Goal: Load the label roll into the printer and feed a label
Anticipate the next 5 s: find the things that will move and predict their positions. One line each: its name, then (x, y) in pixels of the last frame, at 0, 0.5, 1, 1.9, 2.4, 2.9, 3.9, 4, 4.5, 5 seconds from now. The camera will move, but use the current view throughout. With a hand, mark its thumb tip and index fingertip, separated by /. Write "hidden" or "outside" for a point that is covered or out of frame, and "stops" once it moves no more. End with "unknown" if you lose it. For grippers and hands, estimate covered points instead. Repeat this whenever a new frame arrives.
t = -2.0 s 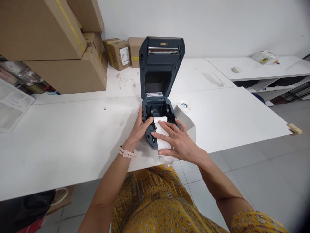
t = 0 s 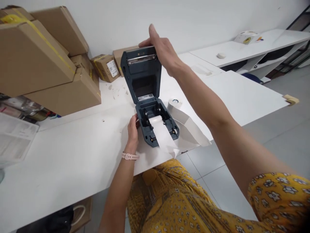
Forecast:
dark gray label printer: (149, 104) (155, 118) (159, 118) (155, 116) (157, 118) (158, 115) (152, 104) stops
small narrow white paper roll: (155, 120) (155, 120) (155, 120) (155, 120) (155, 120) (155, 120) (155, 120) (155, 120) (157, 120) (249, 81)
left hand: (134, 115)/(139, 113) (133, 116)/(136, 115) (169, 147)/(171, 163) (133, 127)/(137, 136) (150, 133)/(141, 116) (143, 137)/(137, 114) (145, 122)/(138, 115) (146, 121)/(138, 114) (145, 121)/(134, 106) (144, 121)/(134, 108)
right hand: (154, 19)/(141, 47) (172, 131)/(160, 126) (171, 125)/(166, 117) (157, 137)/(160, 131) (173, 135)/(174, 117) (180, 127)/(177, 106) (157, 100)/(153, 100) (155, 105)/(152, 106) (152, 120)/(149, 120) (254, 74)/(248, 51)

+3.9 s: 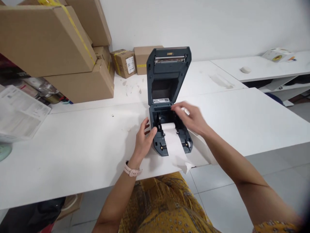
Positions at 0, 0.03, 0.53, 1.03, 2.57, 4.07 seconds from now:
small narrow white paper roll: (168, 127) (168, 127) (169, 127) (291, 105) hidden (202, 117)
large wide white label roll: (186, 111) (186, 111) (186, 111) (186, 111) (182, 110) (166, 120)
left hand: (157, 126)/(149, 116) (158, 125)/(150, 115) (156, 124)/(147, 107) (155, 124)/(146, 109) stops
right hand: (177, 106)/(170, 104) (173, 111)/(167, 111) (165, 126)/(160, 124) (304, 98)/(300, 70) (180, 121)/(173, 106) (167, 152)/(159, 138)

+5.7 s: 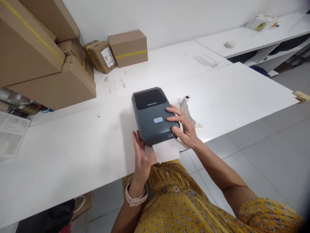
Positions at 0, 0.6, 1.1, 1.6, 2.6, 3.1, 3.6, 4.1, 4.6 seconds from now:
left hand: (154, 149)/(132, 130) (149, 132)/(135, 120) (167, 155)/(166, 154) (163, 159)/(162, 163) (158, 143)/(137, 126) (153, 144)/(138, 127) unknown
right hand: (172, 127)/(164, 119) (174, 130)/(167, 124) (173, 129)/(167, 125) (167, 127)/(161, 124) (172, 126)/(159, 123) (186, 125)/(177, 112) (185, 125)/(173, 114) (183, 123)/(173, 115) (187, 123)/(174, 115)

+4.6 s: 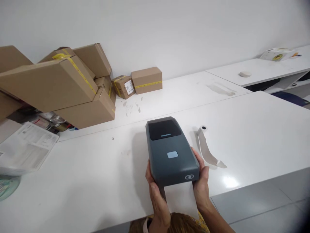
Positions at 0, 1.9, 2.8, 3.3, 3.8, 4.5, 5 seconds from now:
dark gray label printer: (171, 151) (162, 129) (163, 128) (163, 128) (162, 128) stops
small narrow white paper roll: (202, 131) (202, 131) (202, 131) (204, 137) (178, 146) (164, 150) (166, 149)
large wide white label roll: hidden (193, 126) (184, 133) stops
right hand: (208, 163)/(190, 148) (202, 130)/(186, 104) (205, 131)/(194, 120) (205, 142)/(196, 134) (180, 152)/(169, 138) (171, 167)/(165, 162) (168, 175)/(164, 164)

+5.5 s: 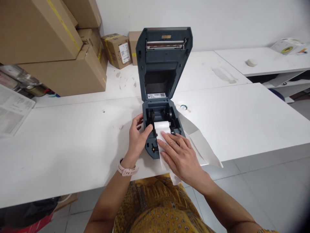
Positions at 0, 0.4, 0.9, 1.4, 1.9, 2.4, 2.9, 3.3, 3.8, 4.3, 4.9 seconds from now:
dark gray label printer: (161, 102) (161, 103) (161, 103) (163, 105) (165, 125) (165, 124) (165, 125) (164, 124) (164, 123) (168, 121) (164, 111)
left hand: (152, 124)/(144, 115) (152, 123)/(144, 114) (158, 156)/(158, 143) (140, 147)/(141, 136) (153, 140)/(138, 123) (154, 144)/(141, 128) (172, 158)/(168, 173) (173, 170)/(165, 189) (145, 154)/(139, 138) (156, 161)/(150, 139) (147, 121)/(144, 109)
right hand: (163, 150)/(158, 141) (163, 151)/(158, 142) (202, 108)/(194, 98) (235, 38)/(184, 55) (179, 134)/(182, 115) (180, 133)/(183, 113) (181, 133)/(179, 114) (181, 133)/(186, 114) (171, 145)/(165, 138) (196, 148)/(188, 124) (210, 112)/(198, 89)

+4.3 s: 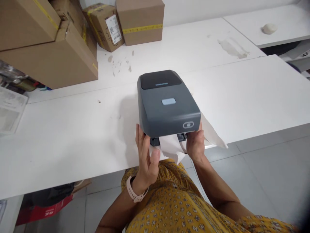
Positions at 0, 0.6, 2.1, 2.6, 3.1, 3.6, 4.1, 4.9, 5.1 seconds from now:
dark gray label printer: (167, 107) (161, 96) (158, 88) (156, 90) (156, 89) stops
small narrow white paper roll: (161, 112) (161, 112) outside (200, 99) stops
large wide white label roll: (190, 93) (190, 93) (190, 93) (190, 93) (190, 93) (201, 76) (158, 105) stops
left hand: (155, 148)/(148, 127) (144, 109)/(140, 95) (145, 111)/(140, 94) (146, 110)/(140, 95) (145, 109)/(136, 92) (145, 111)/(137, 92) (144, 111)/(136, 92) (145, 109)/(138, 94) (146, 108)/(139, 94)
right hand: (196, 133)/(188, 108) (214, 90)/(200, 62) outside (202, 100)/(202, 93) (191, 103)/(185, 83) (197, 81)/(185, 73) (153, 115)/(148, 98) (159, 154)/(157, 128) (159, 154)/(157, 128)

